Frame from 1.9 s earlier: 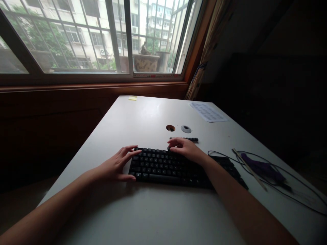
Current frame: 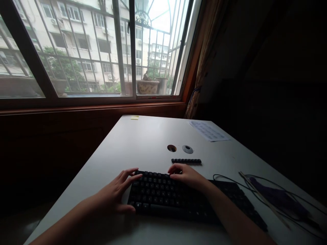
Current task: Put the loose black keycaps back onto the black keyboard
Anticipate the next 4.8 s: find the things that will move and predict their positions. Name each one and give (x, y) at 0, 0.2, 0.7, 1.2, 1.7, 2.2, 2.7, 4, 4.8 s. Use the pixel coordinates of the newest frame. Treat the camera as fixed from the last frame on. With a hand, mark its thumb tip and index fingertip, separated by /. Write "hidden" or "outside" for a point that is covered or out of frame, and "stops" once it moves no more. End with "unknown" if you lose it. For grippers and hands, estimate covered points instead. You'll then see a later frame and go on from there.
black keycap: (173, 161) (173, 161) (173, 161) (173, 161) (173, 161) (173, 161) (173, 161) (173, 163) (174, 168)
right hand: (171, 177)/(169, 175) (171, 176)/(168, 175) (172, 172)/(169, 172) (172, 173)/(168, 172) (171, 174)/(168, 172) (171, 174)/(168, 172) (173, 173)/(169, 171) (177, 166)/(173, 160) (175, 170)/(172, 169)

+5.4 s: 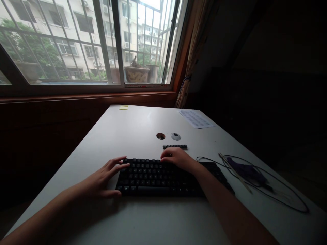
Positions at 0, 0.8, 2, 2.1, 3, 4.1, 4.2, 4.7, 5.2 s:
black keycap: (165, 147) (165, 147) (165, 147) (165, 147) (165, 147) (165, 147) (165, 147) (165, 151) (166, 158)
right hand: (161, 160)/(162, 160) (161, 161)/(160, 161) (162, 158)/(161, 161) (162, 157)/(160, 159) (163, 160)/(160, 158) (169, 149)/(165, 145) (168, 150)/(164, 146) (167, 152)/(164, 149) (169, 161)/(167, 160)

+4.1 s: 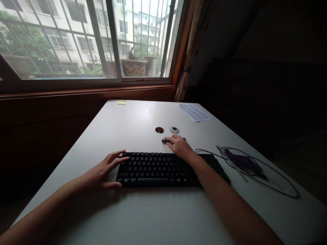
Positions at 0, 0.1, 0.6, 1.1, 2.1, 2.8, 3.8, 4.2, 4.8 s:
black keycap: (163, 141) (164, 141) (164, 145) (165, 151) (165, 153) stops
right hand: (168, 143)/(164, 139) (167, 144)/(163, 140) (166, 145)/(163, 143) (168, 153)/(166, 153) (166, 154)/(164, 155) (166, 154)/(164, 155) (166, 153)/(163, 153) (171, 143)/(166, 140) (170, 144)/(166, 143)

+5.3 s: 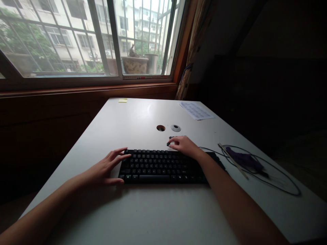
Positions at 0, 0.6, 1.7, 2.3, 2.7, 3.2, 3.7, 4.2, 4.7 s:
black keycap: (168, 144) (173, 150) stops
right hand: (170, 146)/(168, 144) (175, 153)/(173, 153) (175, 154)/(173, 152) (173, 153)/(171, 153) (174, 153)/(171, 153) (172, 149)/(172, 153) (174, 152)/(171, 153) (173, 151)/(170, 150) (174, 141)/(172, 136)

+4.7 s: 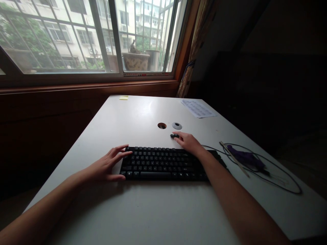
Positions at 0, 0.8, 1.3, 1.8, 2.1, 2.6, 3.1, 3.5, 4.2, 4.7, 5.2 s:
black keycap: (172, 136) (172, 141) (171, 142) (180, 149) stops
left hand: (124, 176)/(131, 153) (123, 176)/(131, 153) (123, 176)/(131, 153) (123, 168)/(130, 151) (122, 160)/(129, 147) (121, 157)/(128, 146) (121, 158)/(128, 146) (119, 153)/(126, 146) (112, 147)/(117, 146) (106, 153)/(107, 154) (106, 154)/(106, 153)
right hand: (176, 139)/(173, 134) (173, 142)/(171, 142) (173, 143)/(173, 143) (182, 151)/(180, 150) (181, 150)/(179, 150) (181, 151)/(179, 150) (181, 150)/(179, 149) stops

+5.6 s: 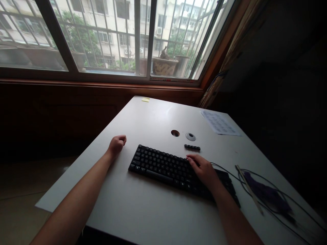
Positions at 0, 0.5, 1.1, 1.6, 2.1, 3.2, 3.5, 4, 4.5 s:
right hand: (189, 159)/(187, 158) (186, 160)/(187, 162) (188, 159)/(187, 160) (189, 159)/(188, 156) (189, 159)/(187, 155) (190, 158)/(189, 154) (190, 158)/(188, 148) (187, 156)/(185, 146) (188, 156)/(185, 149)

